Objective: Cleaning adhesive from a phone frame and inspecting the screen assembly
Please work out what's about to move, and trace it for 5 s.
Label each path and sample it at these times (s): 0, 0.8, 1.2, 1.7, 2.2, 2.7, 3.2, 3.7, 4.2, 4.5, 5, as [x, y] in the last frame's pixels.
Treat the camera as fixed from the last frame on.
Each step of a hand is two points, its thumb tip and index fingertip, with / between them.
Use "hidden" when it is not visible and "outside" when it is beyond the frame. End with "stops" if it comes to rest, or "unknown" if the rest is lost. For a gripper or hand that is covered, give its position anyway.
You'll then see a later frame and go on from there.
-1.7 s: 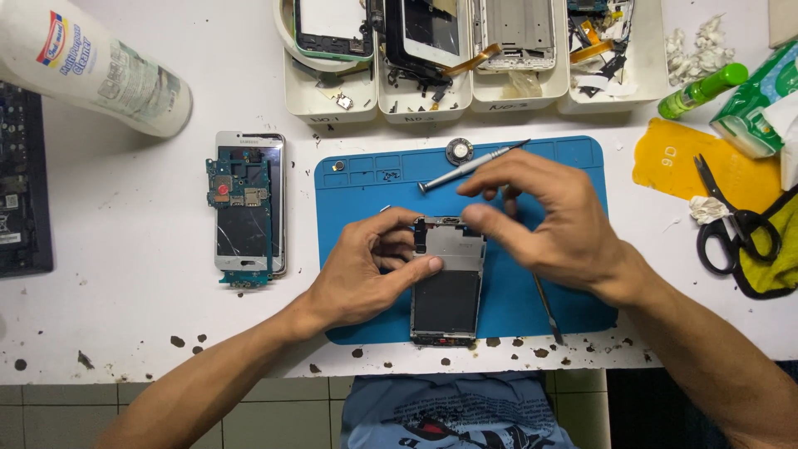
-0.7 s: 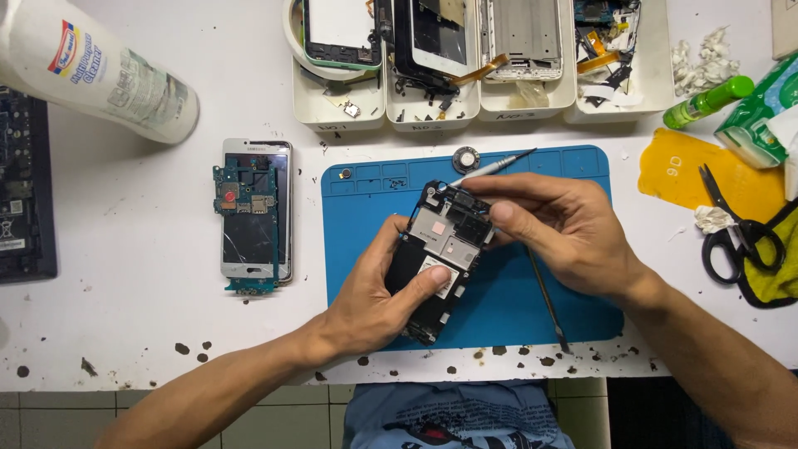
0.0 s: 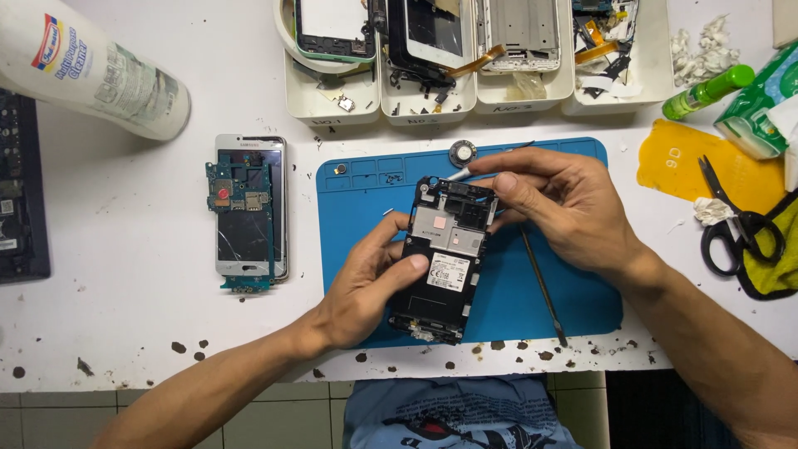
silver and black phone frame: [443, 259] [455, 247] [447, 234] [445, 235] [447, 238] [452, 244] [450, 282] [467, 269] [466, 266] [463, 272] [449, 298]
left hand: [423, 260]/[437, 241] [426, 255]/[448, 233] [420, 245]/[441, 220] [417, 244]/[437, 223] [407, 238]/[437, 225] [411, 244]/[442, 226] [431, 268]/[465, 247] [438, 280]/[465, 265] [431, 273]/[447, 277] [443, 281]/[456, 266] [412, 237]/[426, 227]
right hand: [497, 183]/[472, 167] [498, 170]/[482, 151] [488, 191]/[474, 155] [494, 181]/[474, 154] [489, 189]/[476, 159] [505, 163]/[482, 167] [489, 219]/[476, 196] [483, 197]/[469, 178] [509, 188]/[476, 183] [496, 205]/[467, 186] [473, 231]/[441, 218]

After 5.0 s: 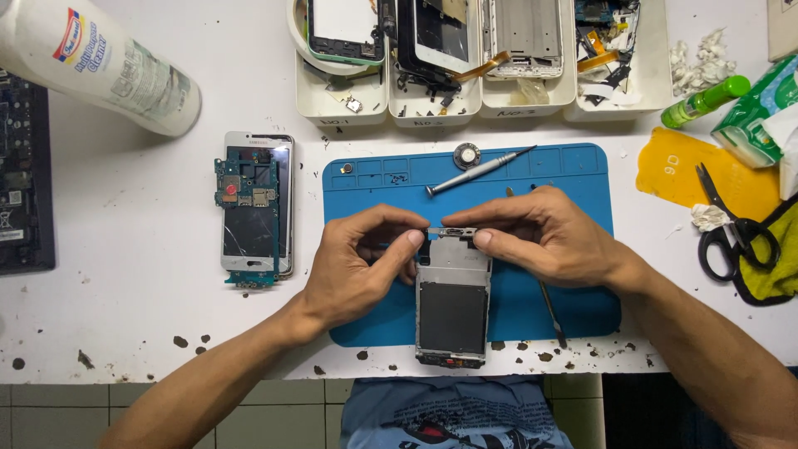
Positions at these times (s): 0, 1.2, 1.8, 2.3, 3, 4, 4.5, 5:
gold metal spatula tool: [542, 286] [542, 286] [529, 276] [554, 335] [473, 308] [470, 299] stops
left hand: [418, 235]/[432, 226] [373, 300]/[351, 322] [432, 321]/[431, 293] [453, 313]/[431, 252] [449, 313]/[430, 245] stops
right hand: [478, 231]/[447, 217] [547, 329]/[585, 318] [549, 347]/[546, 342] [473, 288]/[473, 274] [439, 269]/[440, 259] stops

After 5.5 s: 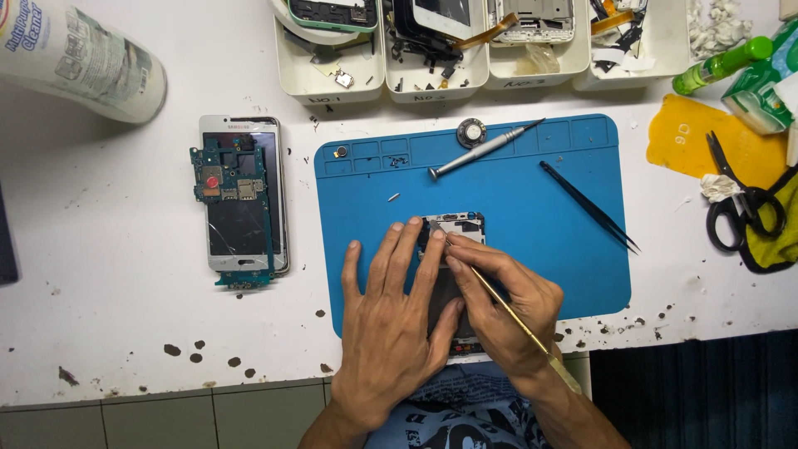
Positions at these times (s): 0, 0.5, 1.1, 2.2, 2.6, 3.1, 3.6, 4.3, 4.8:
gold metal spatula tool: [507, 309] [509, 310] [505, 307] [509, 306] [562, 347] [561, 355] [593, 364] [602, 356] [602, 393]
left hand: [459, 299]/[441, 234] [459, 298]/[442, 232] [457, 300]/[440, 232] [461, 299]/[442, 231] [453, 342]/[450, 320] [468, 403]/[442, 396] [486, 412]/[463, 404] [433, 368]/[441, 383] [458, 378]/[458, 368]
right hand: [450, 263]/[453, 248] [450, 261]/[453, 248] [445, 263]/[448, 248] [449, 265]/[451, 238] [483, 338]/[476, 325] [503, 377]/[503, 363] [529, 380]/[533, 367] [550, 363]/[553, 339] [524, 388]/[520, 373]

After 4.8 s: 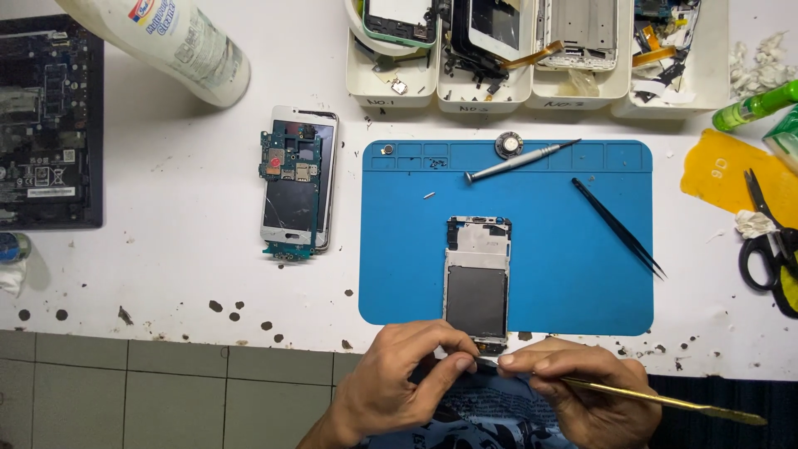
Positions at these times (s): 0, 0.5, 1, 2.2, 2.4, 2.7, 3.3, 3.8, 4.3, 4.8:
silver and black phone frame: [478, 284] [478, 284] [478, 284] [480, 278] [479, 279] [482, 274] [498, 253] stops
gold metal spatula tool: [611, 390] [586, 396] [594, 360] [578, 287] [725, 307] [631, 278] [607, 272] [627, 317] [593, 324] [585, 319]
left hand: [472, 359]/[474, 351] [460, 313]/[460, 319] [478, 319]/[471, 323] [477, 298]/[465, 250] [484, 369]/[479, 321] [485, 342]/[479, 319] [475, 313]/[495, 293] [496, 295]/[484, 250] [514, 292]/[540, 246] [516, 288]/[539, 241]
right hand: [535, 379]/[533, 364] [514, 354]/[514, 347] [537, 340]/[543, 332] [538, 267]/[529, 248] [680, 306]/[648, 281] [597, 304]/[598, 278] [588, 290]/[599, 272] [573, 279]/[581, 258] [548, 282]/[555, 267] [545, 277]/[549, 262]

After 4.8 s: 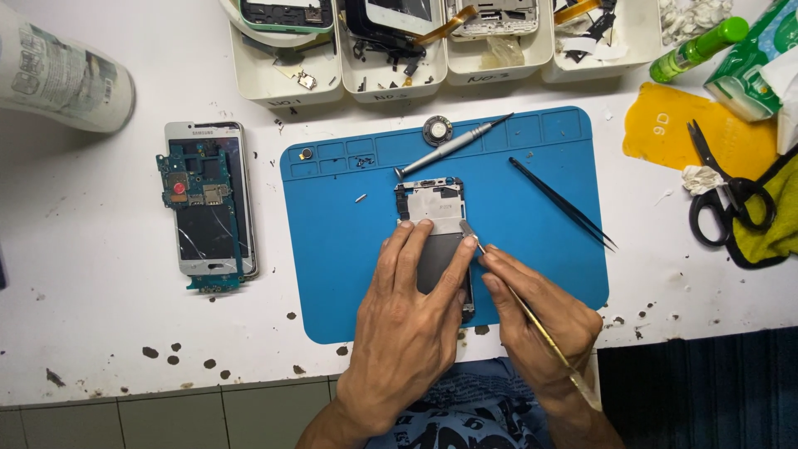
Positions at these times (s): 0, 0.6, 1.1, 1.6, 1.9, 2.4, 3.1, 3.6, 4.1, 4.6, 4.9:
gold metal spatula tool: [530, 316] [568, 258] [622, 259] [553, 360] [542, 357] [542, 355] [600, 324] [579, 304] [562, 290] stops
left hand: [458, 289]/[472, 239] [267, 316]/[282, 307] [384, 319]/[367, 296] [457, 319]/[464, 283] [453, 317]/[473, 282] [455, 317]/[471, 278] [396, 320]/[400, 297] [373, 341]/[356, 320] [422, 330]/[419, 320] [422, 326]/[419, 317] [421, 324]/[420, 317]
right hand: [486, 275]/[488, 258] [537, 273]/[559, 237] [563, 275]/[575, 267] [498, 310]/[506, 299] [492, 303]/[502, 295] [492, 301]/[501, 293] [561, 304]/[559, 286] [521, 310]/[536, 296] [508, 291]/[525, 287] stops

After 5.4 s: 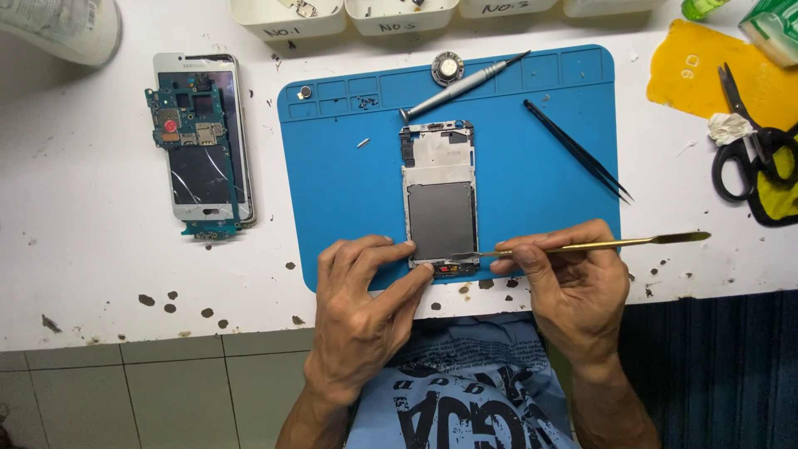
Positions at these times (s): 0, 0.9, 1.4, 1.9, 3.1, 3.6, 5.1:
silver and black phone frame: [440, 198] [439, 199] [441, 199] [442, 208] [426, 238] [434, 231] [438, 221]
gold metal spatula tool: [577, 247] [574, 249] [579, 255] [687, 305] [657, 326] [556, 307] [532, 293]
left hand: [427, 276]/[426, 266] [427, 277]/[428, 266] [428, 276]/[429, 266] [392, 245]/[405, 235] [451, 276]/[425, 199] [462, 267]/[457, 211] [467, 252]/[480, 208]
right hand: [516, 248]/[536, 245] [510, 250]/[533, 247] [513, 255]/[535, 251] [689, 307]/[667, 293] [634, 326]/[600, 300] [526, 281]/[524, 264] [506, 267]/[503, 252]

